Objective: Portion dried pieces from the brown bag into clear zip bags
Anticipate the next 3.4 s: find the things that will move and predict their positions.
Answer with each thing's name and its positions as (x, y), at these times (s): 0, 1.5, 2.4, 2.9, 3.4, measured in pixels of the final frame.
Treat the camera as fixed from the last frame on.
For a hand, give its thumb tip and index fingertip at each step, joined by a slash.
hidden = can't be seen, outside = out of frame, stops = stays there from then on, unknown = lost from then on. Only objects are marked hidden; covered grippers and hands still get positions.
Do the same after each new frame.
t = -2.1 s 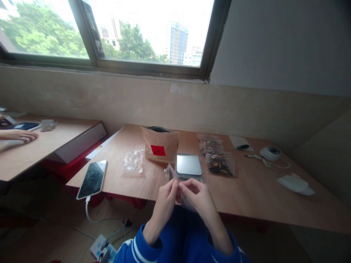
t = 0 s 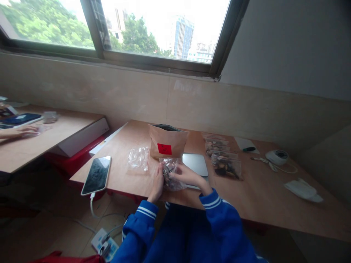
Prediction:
clear zip bag of dried pieces: (172, 175) (170, 175) (168, 173) (166, 170) (166, 170)
dried brown pieces: hidden hidden (177, 167) (175, 121) (165, 127)
right hand: (169, 175)/(164, 167) (166, 187)/(161, 173) (172, 170)/(168, 162) (175, 127)/(171, 119) (166, 127)/(163, 130)

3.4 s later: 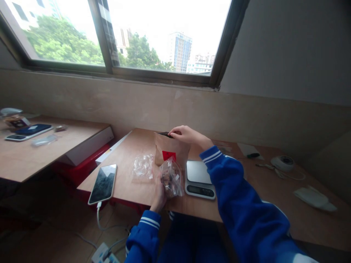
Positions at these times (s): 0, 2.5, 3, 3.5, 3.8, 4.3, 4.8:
clear zip bag of dried pieces: (171, 178) (170, 178) (170, 176) (172, 178) (177, 185) (180, 177) (182, 174)
dried brown pieces: hidden (187, 159) (173, 135) hidden hidden hidden hidden
left hand: (161, 171)/(172, 172) (162, 170)/(168, 168) (161, 171)/(166, 167) unknown
right hand: (171, 135)/(168, 138) (190, 158)/(190, 153) (175, 136)/(170, 133) (179, 173)/(173, 174) (173, 189)/(167, 186) (176, 183)/(172, 167) (180, 175)/(176, 171)

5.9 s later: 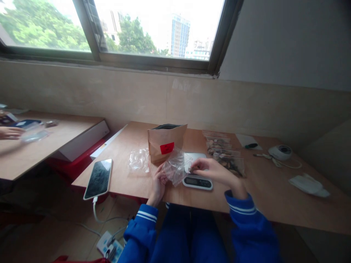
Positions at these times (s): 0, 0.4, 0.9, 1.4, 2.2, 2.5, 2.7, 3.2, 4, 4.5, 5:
clear zip bag of dried pieces: (174, 168) (176, 170) (176, 170) (190, 175) (137, 165) (138, 162) (138, 164) (139, 159) stops
clear zip bag of dried pieces: (230, 163) (230, 163) (230, 163) (230, 163) (230, 163) (230, 163) (229, 164) (235, 170) (241, 176) (213, 200) (209, 213)
clear zip bag of brown dried pieces: hidden hidden hidden hidden hidden hidden (221, 149) (221, 149) (234, 159) (238, 167) (238, 167)
dried brown pieces: (192, 169) (171, 122) hidden hidden hidden hidden hidden hidden hidden hidden hidden
left hand: (166, 174)/(167, 163) (167, 174)/(168, 166) (167, 175)/(168, 165) (165, 184)/(169, 170) (130, 155)/(130, 155) (132, 148)/(126, 146) (140, 152)/(140, 149) (142, 149)/(143, 146) (153, 167)/(155, 162) (204, 185)/(206, 193) (196, 189)/(196, 197)
right hand: (192, 171)/(191, 169) (169, 124)/(168, 122) (193, 144)/(191, 138) (197, 177)/(202, 169) (202, 183)/(200, 174) unknown

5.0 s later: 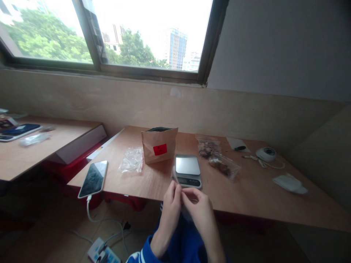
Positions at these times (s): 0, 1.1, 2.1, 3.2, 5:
clear zip bag of dried pieces: (184, 197) (176, 181) (163, 166) (164, 168) hidden
dried brown pieces: hidden hidden hidden (164, 165) (165, 119)
left hand: (181, 184)/(181, 192) (163, 184)/(159, 194) (157, 163)/(161, 161) (155, 164)/(161, 162) unknown
right hand: (180, 190)/(178, 192) (193, 171)/(194, 172) (168, 163)/(161, 164) (162, 169)/(159, 161) (165, 121)/(167, 116)

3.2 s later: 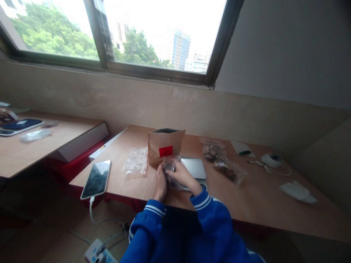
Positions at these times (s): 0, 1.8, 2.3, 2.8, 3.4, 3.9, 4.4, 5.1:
clear zip bag of dried pieces: (173, 172) hidden hidden (175, 173) (179, 170) (185, 165) (185, 165) (179, 163)
dried brown pieces: (171, 167) (175, 121) (165, 129) hidden hidden hidden hidden hidden
right hand: (168, 171)/(166, 164) (176, 122)/(178, 118) (171, 130)/(163, 129) (180, 177)/(174, 178) (174, 180)/(171, 175) (179, 166)/(177, 162) unknown

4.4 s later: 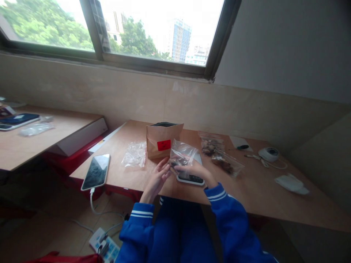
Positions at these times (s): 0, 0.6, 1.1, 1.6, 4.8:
clear zip bag of dried pieces: (182, 158) (176, 156) (176, 156) (172, 156) (169, 165)
dried brown pieces: hidden hidden hidden (174, 163) (183, 160)
left hand: (169, 166)/(168, 157) (167, 165)/(167, 162) (166, 167)/(165, 161) (164, 166)/(165, 160) (159, 172)/(161, 165)

